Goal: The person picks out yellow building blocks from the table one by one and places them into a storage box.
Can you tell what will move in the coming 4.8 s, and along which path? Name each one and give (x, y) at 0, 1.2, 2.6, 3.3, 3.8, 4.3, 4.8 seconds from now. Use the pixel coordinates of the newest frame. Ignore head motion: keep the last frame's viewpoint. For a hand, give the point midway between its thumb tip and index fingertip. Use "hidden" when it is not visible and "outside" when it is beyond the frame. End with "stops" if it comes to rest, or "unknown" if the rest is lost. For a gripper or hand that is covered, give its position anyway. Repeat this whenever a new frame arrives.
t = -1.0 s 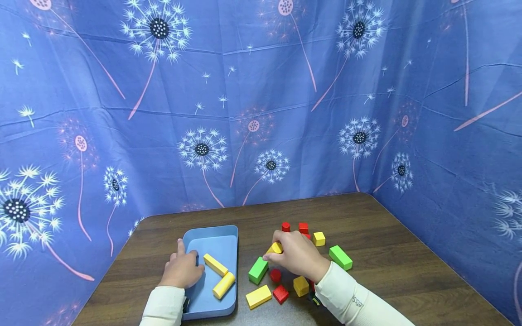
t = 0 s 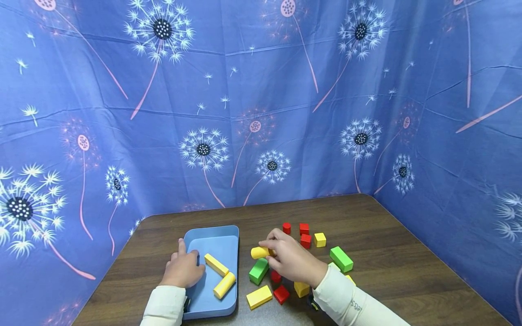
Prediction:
yellow cylinder block: (262, 253) (247, 264) (234, 276) (229, 284) (226, 290) stops
right hand: (267, 254) (256, 270) (242, 282) (235, 286) (231, 291) stops

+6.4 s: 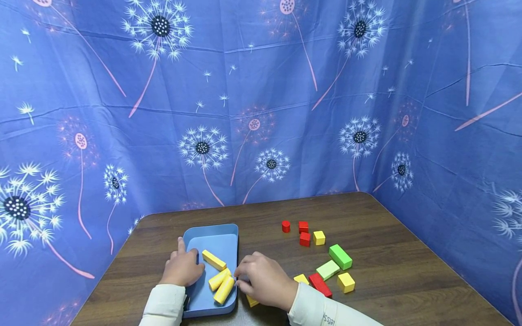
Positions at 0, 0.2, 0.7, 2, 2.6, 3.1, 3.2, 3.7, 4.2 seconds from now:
right hand: (239, 284) (239, 284) (239, 284) (253, 266) (265, 253) (272, 246) (274, 245) (283, 241) (287, 242)

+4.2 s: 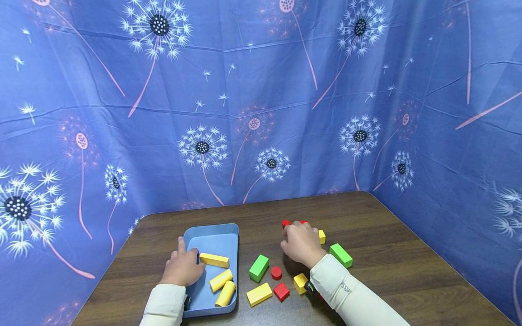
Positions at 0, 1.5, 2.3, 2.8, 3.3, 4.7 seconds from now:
red cube block: hidden hidden hidden hidden (291, 232) (267, 237)
right hand: (289, 243) (301, 250) (301, 247) (295, 239) (293, 237) (270, 242)

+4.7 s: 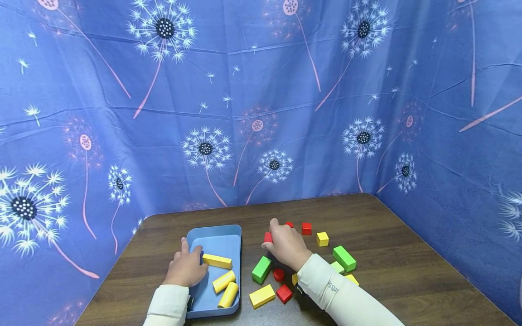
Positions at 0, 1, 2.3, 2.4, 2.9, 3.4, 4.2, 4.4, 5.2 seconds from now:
red cube block: (269, 237) (261, 242) (265, 249) stops
right hand: (272, 243) (266, 248) (283, 239) (288, 238) (308, 233) (320, 233) (331, 238) (329, 240) (328, 240)

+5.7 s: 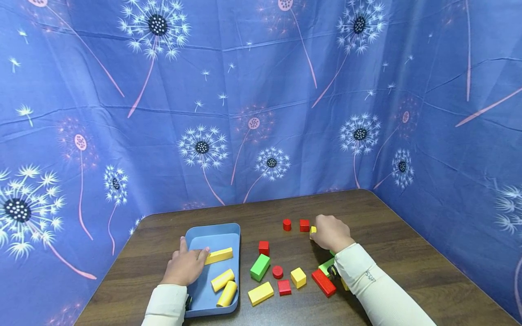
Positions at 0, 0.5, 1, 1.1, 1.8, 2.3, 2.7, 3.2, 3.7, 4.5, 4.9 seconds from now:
yellow cube block: (313, 231) (312, 231) (306, 230) (304, 230) (274, 228) (259, 234) (251, 236) (242, 239) (233, 244) (228, 254) (228, 259)
right hand: (322, 238) (321, 238) (314, 237) (311, 236) (281, 235) (266, 239) (257, 243) (247, 244) (237, 250) (235, 261) (235, 266)

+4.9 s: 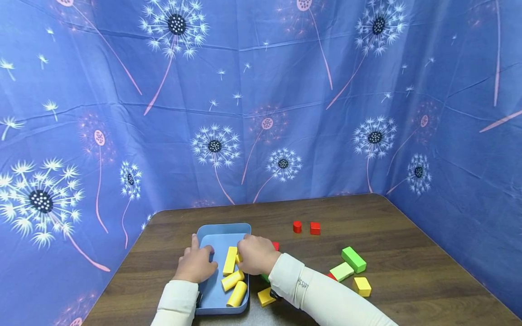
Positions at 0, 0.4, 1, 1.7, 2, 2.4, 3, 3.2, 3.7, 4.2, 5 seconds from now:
flat yellow rectangular block: (267, 296) (267, 296) (267, 296) (267, 296) (267, 296) (269, 295) (269, 295) (269, 295) (269, 293) (267, 288) (260, 281)
left hand: (217, 261) (217, 261) (217, 262) (216, 260) (213, 254) stops
right hand: (245, 266) (245, 262) (278, 256) (278, 280) (275, 288) (275, 293) (279, 298) (279, 299) (277, 297) (276, 292) (268, 284)

